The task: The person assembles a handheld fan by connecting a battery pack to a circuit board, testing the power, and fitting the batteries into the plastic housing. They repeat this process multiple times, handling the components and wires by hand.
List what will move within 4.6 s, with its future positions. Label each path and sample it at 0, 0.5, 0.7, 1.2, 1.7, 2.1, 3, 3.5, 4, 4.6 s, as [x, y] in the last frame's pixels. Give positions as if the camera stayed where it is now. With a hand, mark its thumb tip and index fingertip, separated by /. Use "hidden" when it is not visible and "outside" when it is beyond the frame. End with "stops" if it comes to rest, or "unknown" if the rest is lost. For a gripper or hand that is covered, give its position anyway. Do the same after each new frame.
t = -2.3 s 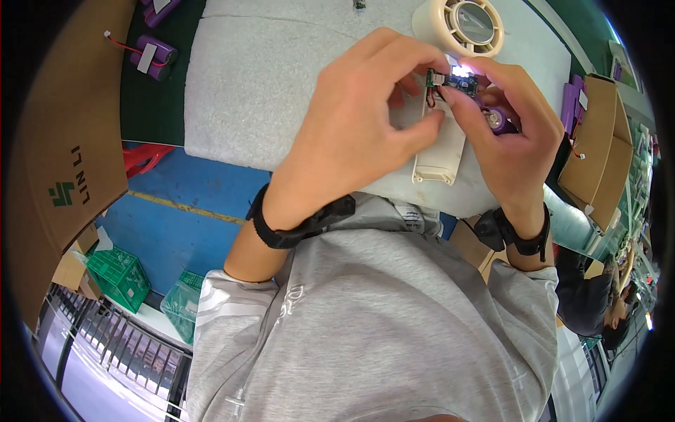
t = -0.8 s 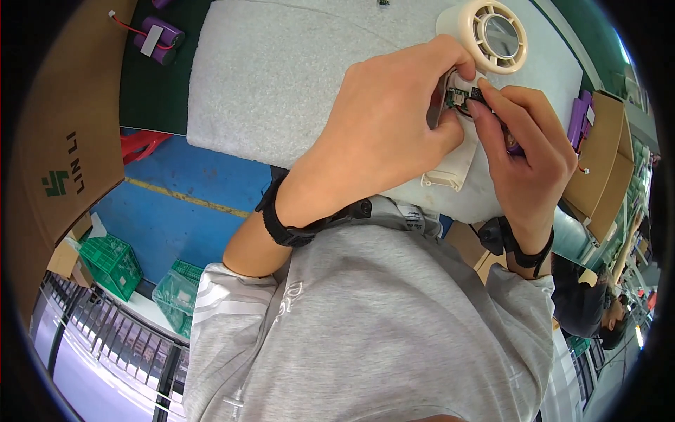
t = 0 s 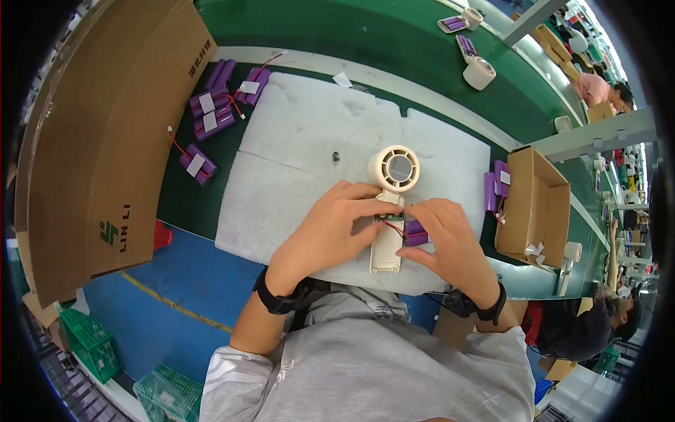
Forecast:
purple battery pack: [416, 232] [413, 226] [410, 227] [413, 227] [418, 228] [419, 228] [425, 227] [424, 256] [425, 258] [392, 252]
small green circuit board: [389, 217] [382, 208] [379, 208] [379, 209] [386, 208] [386, 209] [387, 209] [390, 211] [394, 211] [395, 211]
left hand: [374, 223]/[395, 207] [369, 219]/[387, 201] [365, 216]/[383, 198] [366, 218]/[382, 199] [371, 217]/[391, 199] [371, 219]/[391, 202] [373, 218]/[390, 202] [376, 224]/[392, 201] [377, 225]/[398, 205] [372, 219]/[401, 206]
right hand: [410, 239]/[417, 214] [425, 238]/[428, 231] [423, 238]/[427, 230] [425, 242]/[427, 232] [434, 236]/[437, 231] [434, 237]/[436, 231] [463, 229]/[465, 201] [431, 272]/[409, 226] [435, 294]/[414, 227] [394, 277]/[393, 232]

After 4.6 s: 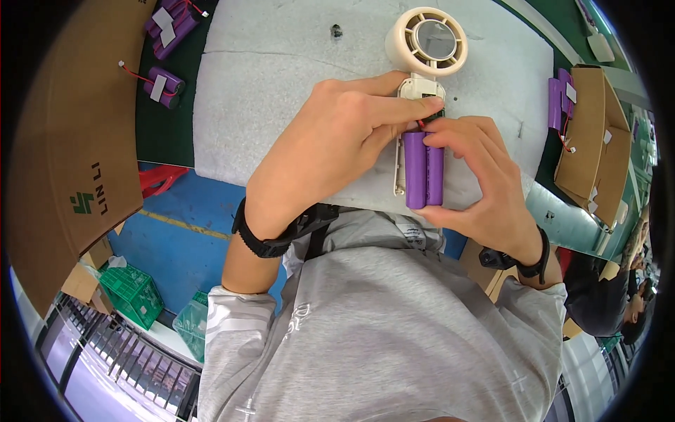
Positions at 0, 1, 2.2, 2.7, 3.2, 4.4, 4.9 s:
cream handheld fan housing: [422, 102] [437, 102] [426, 98] hidden hidden hidden hidden
purple battery pack: [424, 170] [435, 158] [425, 149] hidden hidden hidden hidden
left hand: [396, 119]/[438, 103] [418, 133]/[442, 104] [415, 149]/[437, 95] [207, 67]/[173, 51] [201, 70]/[173, 63] [208, 94]/[181, 84] [209, 73]/[184, 66]
right hand: [426, 201]/[427, 140] [424, 190]/[446, 170] [424, 189]/[427, 133] outside unknown

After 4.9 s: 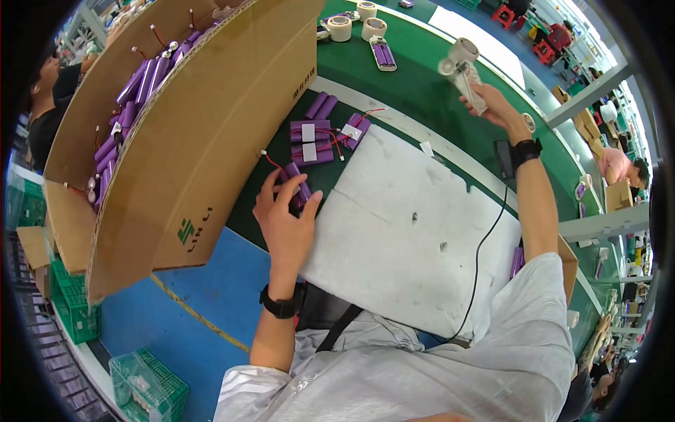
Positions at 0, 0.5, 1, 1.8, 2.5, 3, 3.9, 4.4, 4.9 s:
cream handheld fan housing: [467, 74] [369, 62] [390, 60] [450, 259] stops
cream handheld fan housing: [455, 74] [353, 89] [360, 103] [360, 103] [360, 103] [360, 103] [360, 103] hidden hidden
purple battery pack: [296, 186] [298, 184] [300, 183] [403, 252] [466, 274] [457, 278] [461, 273] [478, 274] [477, 277]
small green circuit board: hidden [362, 71] [371, 73] [444, 245] [443, 258] [439, 266] [439, 259] [435, 264] [437, 255]
right hand: [470, 81]/[461, 84] [376, 78]/[371, 86] [398, 75]/[391, 87] [464, 280]/[473, 250] [449, 266]/[456, 260] [442, 274]/[448, 265] [443, 268]/[456, 260] [462, 263]/[463, 250] [452, 277]/[456, 263]

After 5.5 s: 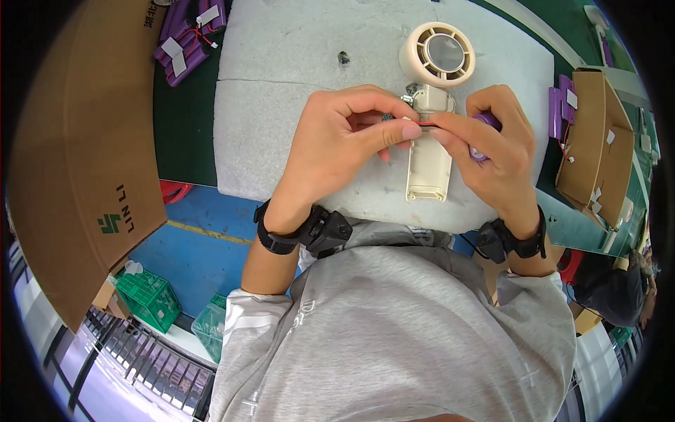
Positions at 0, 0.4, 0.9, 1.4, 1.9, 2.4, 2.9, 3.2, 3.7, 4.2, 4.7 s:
purple battery pack: [483, 138] [475, 137] [477, 137] [482, 144] [482, 147] [469, 143] [469, 136] [472, 136] [476, 141] stops
small green circuit board: [399, 110] [399, 109] [402, 117] [410, 113] [414, 114] [427, 117] [433, 115] stops
left hand: [414, 127]/[412, 119] [409, 131]/[413, 118] [408, 139]/[415, 100] [406, 137]/[409, 98] [404, 137]/[412, 101] [405, 137]/[421, 98] [404, 130]/[420, 113] [404, 131]/[420, 115] [412, 136]/[428, 97] [413, 138]/[434, 100] [415, 134]/[436, 101]
right hand: [443, 132]/[440, 113] [433, 135]/[431, 121] [436, 136]/[430, 120] [442, 140]/[435, 126] [439, 143]/[434, 130] [433, 130]/[441, 100] [431, 131]/[437, 98] [435, 131]/[440, 100] [443, 128]/[449, 110] [448, 134]/[450, 117] [445, 127]/[451, 109]

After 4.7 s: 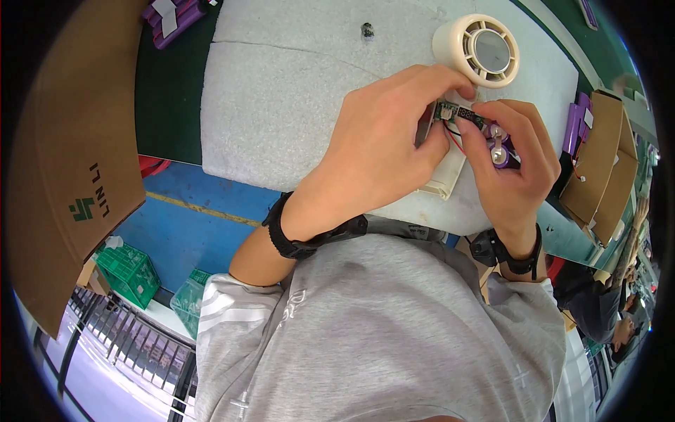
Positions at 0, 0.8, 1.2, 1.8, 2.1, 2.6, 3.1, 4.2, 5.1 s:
purple battery pack: [501, 147] [504, 144] [505, 143] [503, 148] [503, 165] [493, 149] [489, 151] [493, 151] [491, 210]
small green circuit board: [460, 114] [461, 111] [458, 111] [467, 118] [457, 118] [457, 116] [447, 113] [445, 111] [457, 119]
left hand: [434, 126]/[463, 94] [437, 122]/[465, 90] [435, 123]/[467, 90] [436, 120]/[477, 113] [431, 123]/[471, 109] [434, 123]/[467, 107] [423, 124]/[458, 103] [422, 119]/[453, 95] [437, 128]/[463, 104]
right hand: [466, 123]/[477, 106] [466, 121]/[479, 105] [470, 120]/[480, 106] [478, 144]/[479, 117] [498, 175]/[499, 129] [502, 170]/[507, 161] [493, 171]/[498, 166] [594, 182]/[608, 163] [490, 258]/[475, 141]

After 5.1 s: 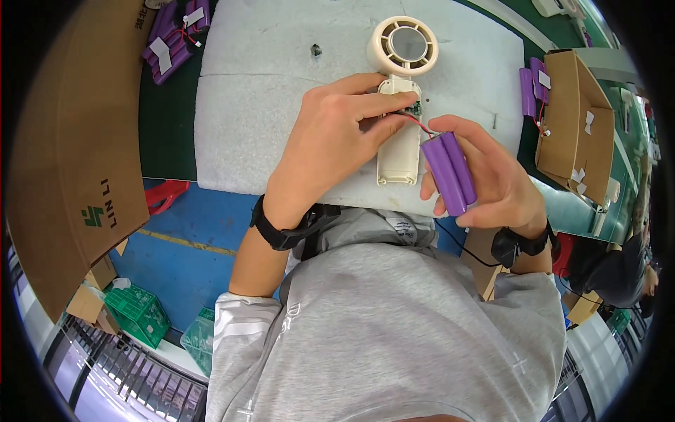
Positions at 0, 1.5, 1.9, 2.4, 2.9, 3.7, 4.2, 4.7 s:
purple battery pack: [449, 173] [403, 152] [397, 151] [391, 147] [394, 143] outside stops
cream handheld fan housing: hidden hidden hidden hidden hidden hidden outside [403, 73]
left hand: [393, 120]/[409, 93] [395, 117]/[422, 96] [402, 118]/[420, 98] [404, 137]/[417, 98] [399, 143]/[413, 94] [372, 107]/[369, 73] [378, 98]/[382, 76] [215, 24]/[205, 10]
right hand: [462, 221]/[424, 120] [412, 187]/[413, 145] [417, 185]/[414, 145] [411, 181]/[415, 139] [406, 181]/[401, 119] outside outside [429, 112]/[420, 90]

